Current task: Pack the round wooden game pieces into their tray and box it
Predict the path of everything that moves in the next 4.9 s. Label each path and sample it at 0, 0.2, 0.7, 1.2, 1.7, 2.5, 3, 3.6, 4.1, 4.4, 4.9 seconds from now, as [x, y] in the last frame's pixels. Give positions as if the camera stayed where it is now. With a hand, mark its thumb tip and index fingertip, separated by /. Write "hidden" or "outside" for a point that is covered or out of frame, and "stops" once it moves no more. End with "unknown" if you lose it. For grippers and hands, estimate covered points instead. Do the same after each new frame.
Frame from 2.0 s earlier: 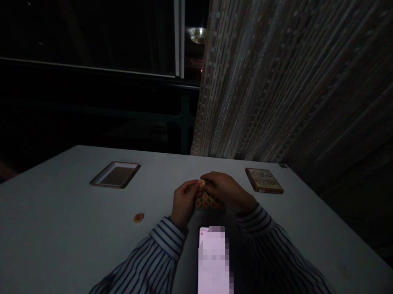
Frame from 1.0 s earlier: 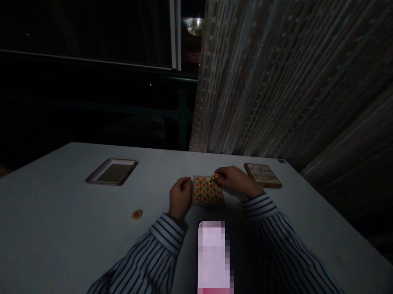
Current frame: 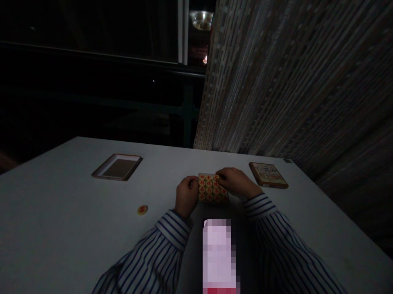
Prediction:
left hand: [197, 180]/[199, 180] [197, 180]/[199, 180] [197, 180]/[199, 180] [197, 179]/[199, 180] [196, 180]/[199, 180] [197, 180]/[199, 180] [197, 180]/[199, 180] [193, 190]/[195, 187] [146, 201]/[147, 193] [144, 210]/[145, 199] [143, 212]/[146, 202]
right hand: [218, 179]/[217, 178] [218, 179]/[217, 178] [218, 179]/[218, 180] [218, 179]/[217, 180] [218, 178]/[219, 181] [218, 178]/[217, 178] [221, 175]/[221, 178] [217, 189]/[214, 190] [190, 197]/[191, 201] [177, 202]/[180, 205] [163, 212]/[168, 212]

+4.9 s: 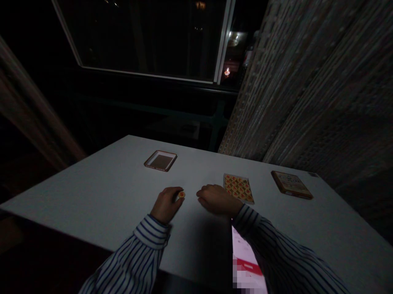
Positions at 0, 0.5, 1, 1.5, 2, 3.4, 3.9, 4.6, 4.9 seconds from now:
round wooden game piece: [182, 195] [183, 194] [191, 194] [207, 191] [223, 188] [247, 183] [244, 185] stops
left hand: [183, 196]/[184, 190] [185, 196]/[184, 189] [193, 196]/[192, 189] [209, 193]/[208, 185] [224, 191]/[224, 184] [243, 187]/[244, 181] [240, 186]/[242, 184] stops
right hand: [200, 198]/[202, 199] [202, 197]/[203, 199] [212, 190]/[207, 187] [224, 189]/[219, 189] [236, 188]/[232, 192] [250, 185]/[248, 184] [248, 188]/[245, 186] stops

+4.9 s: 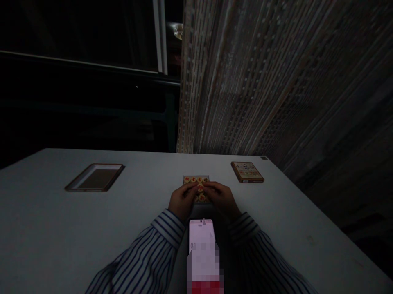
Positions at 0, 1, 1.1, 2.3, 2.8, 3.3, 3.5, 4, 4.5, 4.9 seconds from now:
round wooden game piece: [200, 187] [200, 189] [201, 189] [198, 185] [207, 174] [208, 175] stops
left hand: [198, 188]/[199, 185] [199, 187]/[199, 186] [199, 188]/[200, 186] [195, 183]/[197, 181] [182, 183]/[187, 180] stops
right hand: [204, 189]/[201, 186] [201, 193]/[198, 187] [201, 191]/[200, 187] [200, 190]/[196, 182] [209, 178]/[206, 172] [209, 177]/[207, 175] [208, 177]/[205, 175] stops

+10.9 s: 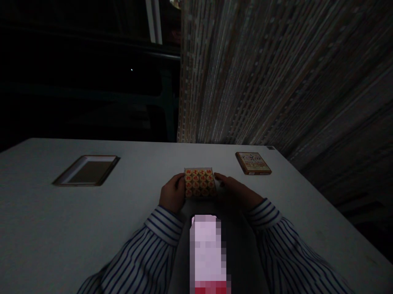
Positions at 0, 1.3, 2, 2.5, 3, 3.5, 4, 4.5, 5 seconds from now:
left hand: [183, 179]/[186, 175] [183, 196]/[184, 180] [182, 194]/[183, 178] [183, 194]/[183, 179] [186, 196]/[179, 181] [186, 198]/[178, 184] stops
right hand: [219, 201]/[213, 174] [215, 198]/[210, 177] [213, 196]/[210, 175] [213, 195]/[211, 174] [214, 199]/[216, 177] [214, 199]/[217, 181] stops

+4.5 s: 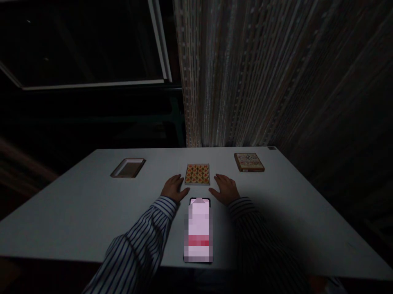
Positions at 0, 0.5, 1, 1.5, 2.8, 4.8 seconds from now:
left hand: [188, 189]/[184, 178] [188, 189]/[184, 179] [180, 191]/[177, 181] [152, 182]/[152, 175] [112, 179]/[110, 178] [118, 172]/[121, 168]
right hand: [211, 189]/[213, 177] [212, 190]/[215, 178] [211, 183]/[213, 174] [188, 170]/[188, 165] [146, 170]/[148, 170] [140, 168]/[138, 168]

